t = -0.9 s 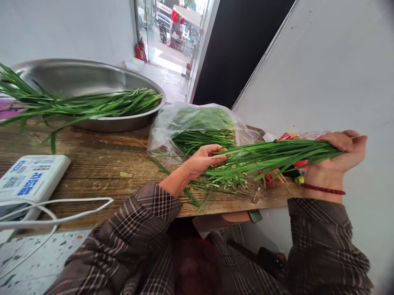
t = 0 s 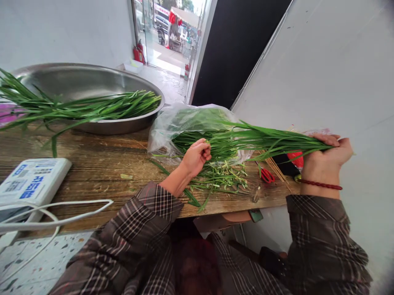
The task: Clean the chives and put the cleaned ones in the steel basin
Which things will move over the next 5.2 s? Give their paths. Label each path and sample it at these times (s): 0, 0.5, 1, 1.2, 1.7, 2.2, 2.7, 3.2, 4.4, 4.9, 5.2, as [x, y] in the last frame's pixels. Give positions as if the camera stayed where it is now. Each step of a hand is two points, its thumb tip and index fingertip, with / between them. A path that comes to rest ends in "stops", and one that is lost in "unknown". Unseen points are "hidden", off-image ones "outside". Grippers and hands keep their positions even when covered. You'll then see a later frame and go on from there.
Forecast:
large bunch of chives: hidden hidden [285, 146] [289, 148] [295, 143] [199, 115] [88, 84] [82, 98] [87, 99] stops
plastic bag of chives: [197, 128] [197, 128] [197, 128] [197, 128] [197, 128] [197, 128] [197, 128] [197, 128] [213, 131] [214, 130] [208, 130]
left hand: [212, 147]/[205, 148] [222, 165]/[220, 157] [196, 126]/[194, 123] [219, 110]/[219, 108] [258, 159]/[254, 123] [206, 123]/[218, 88] [139, 97]/[122, 61] [115, 108]/[128, 95] [207, 146]/[208, 142] stops

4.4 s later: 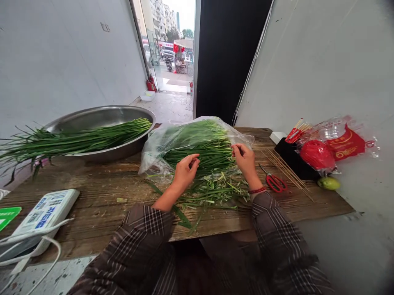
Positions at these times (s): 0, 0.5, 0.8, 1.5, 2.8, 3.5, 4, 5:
handful of untrimmed chives: hidden hidden hidden [204, 139] [207, 147] [198, 136] [207, 153] [202, 158]
left hand: [198, 160]/[200, 155] [199, 162]/[200, 157] [199, 163]/[201, 157] [195, 159]/[196, 150] [191, 151]/[199, 138] [188, 151]/[192, 135] [189, 162]/[198, 141] [203, 173]/[207, 167]
right hand: [233, 146]/[231, 148] [240, 149]/[235, 147] [239, 155]/[235, 149] [228, 155]/[228, 154] [242, 145]/[239, 136] [232, 152]/[229, 151] [252, 143]/[245, 143] [227, 176]/[225, 173]

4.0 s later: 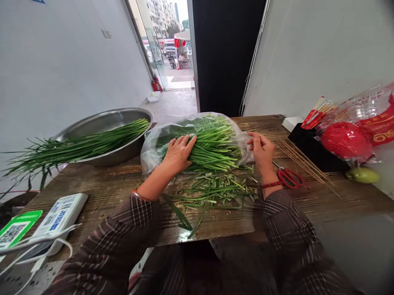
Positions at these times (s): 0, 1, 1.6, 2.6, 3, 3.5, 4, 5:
handful of untrimmed chives: [206, 150] [202, 155] [197, 150] stops
small bunch of chive stalks: hidden hidden [244, 129] [200, 173] [196, 165] stops
left hand: [189, 161]/[196, 137] [203, 172]/[207, 164] [190, 161]/[194, 155] [185, 163]/[184, 166] [194, 168]/[194, 177] [196, 167]/[196, 169] stops
right hand: [256, 134]/[248, 134] [230, 173]/[228, 170] [281, 153]/[280, 151] [210, 167]/[209, 167] [212, 145]/[210, 152] [202, 158]/[204, 155] [217, 148]/[212, 154] [212, 153]/[211, 159]

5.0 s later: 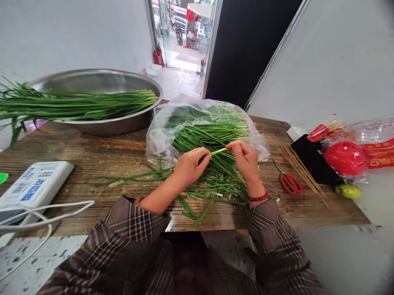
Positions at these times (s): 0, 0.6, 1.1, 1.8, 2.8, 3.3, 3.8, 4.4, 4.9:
small bunch of chive stalks: [211, 153] [200, 149] [197, 149] [206, 154] [199, 144] [192, 148] [190, 148] [195, 148] [208, 161]
left hand: [209, 156]/[209, 160] [205, 151]/[204, 153] [205, 149]/[208, 149] [212, 157]/[209, 166] [199, 148]/[200, 141] [203, 145]/[206, 146] [201, 144]/[206, 144] [212, 147]/[214, 151] [223, 164]/[222, 170]
right hand: [233, 144]/[228, 150] [242, 144]/[240, 148] [241, 145]/[235, 146] [240, 142]/[236, 144] [237, 147]/[236, 148] [246, 142]/[241, 145] [294, 137]/[283, 146] [256, 136]/[249, 146] [228, 148]/[225, 153]

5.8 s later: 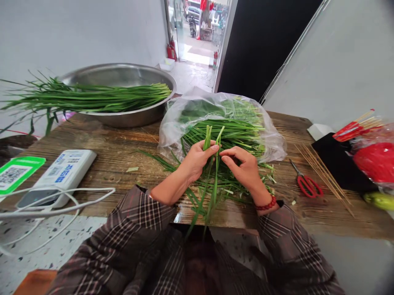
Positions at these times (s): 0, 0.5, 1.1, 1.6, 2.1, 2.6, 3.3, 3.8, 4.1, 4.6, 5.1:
small bunch of chive stalks: [208, 147] [211, 148] [201, 147] [218, 154] [209, 145] [217, 153] [222, 154] [220, 153] [217, 151] [223, 157] [223, 157]
left hand: [223, 147]/[217, 148] [224, 149]/[219, 148] [220, 140]/[219, 143] [229, 157]/[225, 162] [216, 143]/[218, 144] [227, 153]/[224, 158] [227, 157]/[221, 163] [225, 156]/[223, 160] [226, 151]/[227, 156] [230, 161]/[222, 167] [228, 161]/[221, 167]
right hand: [223, 158]/[220, 158] [222, 155]/[224, 160] [261, 140]/[258, 141] [255, 171]/[252, 172] [263, 164]/[262, 163] [256, 162]/[260, 158] [241, 162]/[249, 151] [265, 160]/[263, 150] [250, 161]/[250, 156] [235, 163]/[244, 149] [270, 158]/[267, 150]

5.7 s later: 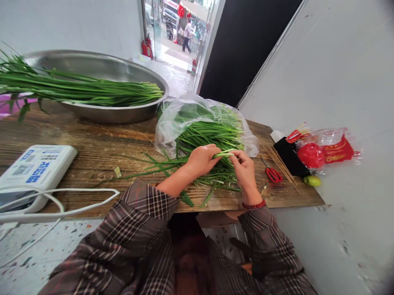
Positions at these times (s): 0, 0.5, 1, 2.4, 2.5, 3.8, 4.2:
small bunch of chive stalks: [217, 155] [217, 152] [217, 154] [198, 131] [197, 131] [208, 115] [211, 148]
pile of chive trimmings: [223, 176] [223, 176] [223, 176] [239, 173] [242, 174] [238, 169] [244, 166]
left hand: [221, 156]/[218, 159] [220, 155]/[217, 158] [221, 157]/[219, 158] [207, 130]/[205, 131] [207, 130]/[205, 131] [213, 116]/[213, 115] [219, 149]/[213, 154]
right hand: [229, 155]/[227, 156] [256, 148]/[250, 154] [229, 156]/[228, 156] [225, 173]/[223, 170] [216, 176]/[214, 172] [245, 173]/[240, 169] [227, 181]/[225, 175]

